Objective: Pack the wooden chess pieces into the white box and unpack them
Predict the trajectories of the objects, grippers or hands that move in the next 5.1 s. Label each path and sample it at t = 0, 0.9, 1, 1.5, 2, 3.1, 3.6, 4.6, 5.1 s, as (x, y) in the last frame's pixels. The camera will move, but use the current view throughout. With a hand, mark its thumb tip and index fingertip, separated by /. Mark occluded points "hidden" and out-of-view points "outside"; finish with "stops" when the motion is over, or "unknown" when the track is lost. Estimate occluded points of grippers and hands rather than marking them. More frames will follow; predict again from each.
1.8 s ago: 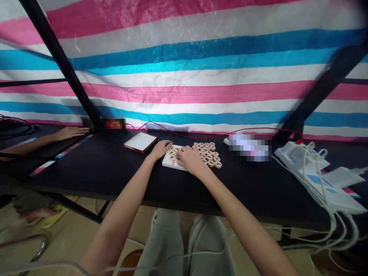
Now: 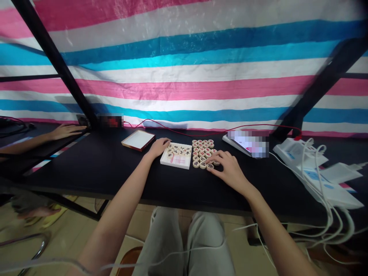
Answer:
round wooden chess piece: hidden (171, 154) (170, 153) (171, 153) (170, 154) (172, 155) (215, 163) (218, 167) (218, 168)
right hand: (209, 167)/(207, 164) (170, 149)/(171, 152) (171, 148)/(171, 150) (168, 150)/(174, 152) (170, 154)/(169, 151) (170, 159)/(172, 153) (212, 164)/(214, 159) (219, 168)/(220, 167) (200, 156)/(199, 154)

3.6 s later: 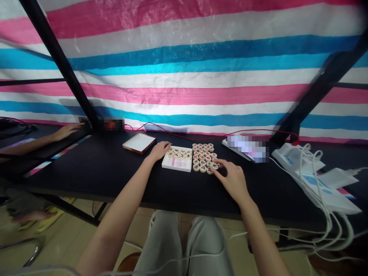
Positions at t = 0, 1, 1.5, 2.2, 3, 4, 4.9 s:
round wooden chess piece: hidden hidden hidden (188, 155) (189, 155) (198, 170) (197, 172)
right hand: (212, 168)/(213, 163) (218, 172)/(219, 171) (200, 160)/(199, 158) (190, 154)/(190, 152) (188, 157)/(191, 154) (199, 172)/(199, 166) (199, 175)/(198, 173)

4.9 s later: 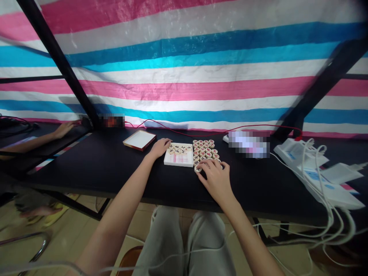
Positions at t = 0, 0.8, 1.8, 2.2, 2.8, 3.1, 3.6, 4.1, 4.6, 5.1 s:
round wooden chess piece: hidden (184, 153) (204, 166) (205, 168) (204, 170) hidden hidden hidden (203, 170) (203, 170)
round wooden chess piece: hidden hidden hidden hidden hidden hidden (178, 153) (181, 154) (211, 170) (212, 171)
right hand: (200, 171)/(199, 170) (184, 154)/(183, 151) (202, 164)/(205, 163) (205, 169)/(206, 168) (206, 171)/(206, 172) (189, 159)/(187, 156) (179, 156)/(179, 155) (183, 155)/(183, 154) (213, 172)/(214, 171) (214, 172)/(215, 172)

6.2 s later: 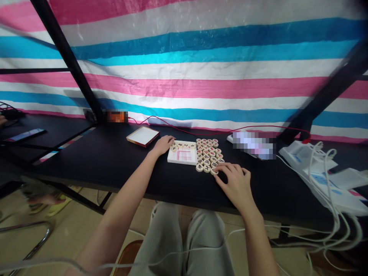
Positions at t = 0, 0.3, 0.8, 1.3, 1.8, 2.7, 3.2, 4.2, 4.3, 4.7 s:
round wooden chess piece: (174, 148) (174, 148) (174, 148) (175, 148) (176, 151) (223, 174) stops
right hand: (218, 173)/(217, 173) (209, 168)/(206, 167) (176, 152)/(175, 150) (176, 152)/(176, 151) (177, 152)/(177, 152) (225, 176)/(224, 174) (232, 177)/(219, 172) unknown

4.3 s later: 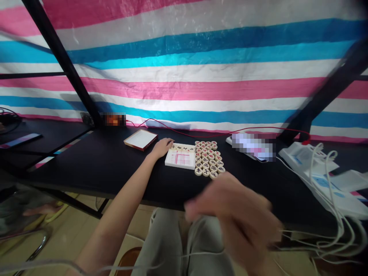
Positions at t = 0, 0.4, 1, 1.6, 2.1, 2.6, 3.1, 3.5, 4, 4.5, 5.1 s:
round wooden chess piece: (191, 149) (191, 149) (190, 149) (201, 178) (198, 178) stops
round wooden chess piece: (186, 149) (186, 149) (186, 149) (186, 149) (186, 149) (186, 150) (185, 150) (186, 150) (187, 148) (190, 144) (212, 175)
right hand: (202, 182)/(182, 190) (189, 150)/(186, 148) (192, 150)/(189, 149) (203, 182)/(202, 179) (202, 182)/(199, 180) (187, 155)/(186, 151) (186, 153)/(185, 150) (186, 153)/(184, 150) (186, 153)/(186, 148) (189, 146)/(187, 140) (210, 175)/(207, 167)

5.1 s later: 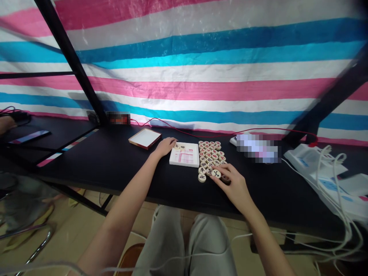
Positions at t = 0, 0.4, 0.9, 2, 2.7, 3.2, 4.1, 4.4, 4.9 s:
round wooden chess piece: (182, 147) (182, 147) (182, 147) (182, 147) (182, 147) (200, 149) hidden hidden hidden
right hand: (214, 174)/(211, 167) (213, 182)/(210, 174) (213, 181)/(211, 175) (191, 152)/(188, 149) (183, 150)/(182, 148) (199, 151)/(197, 146) (184, 140)/(183, 141) (178, 151)/(178, 146) (179, 146)/(179, 144)

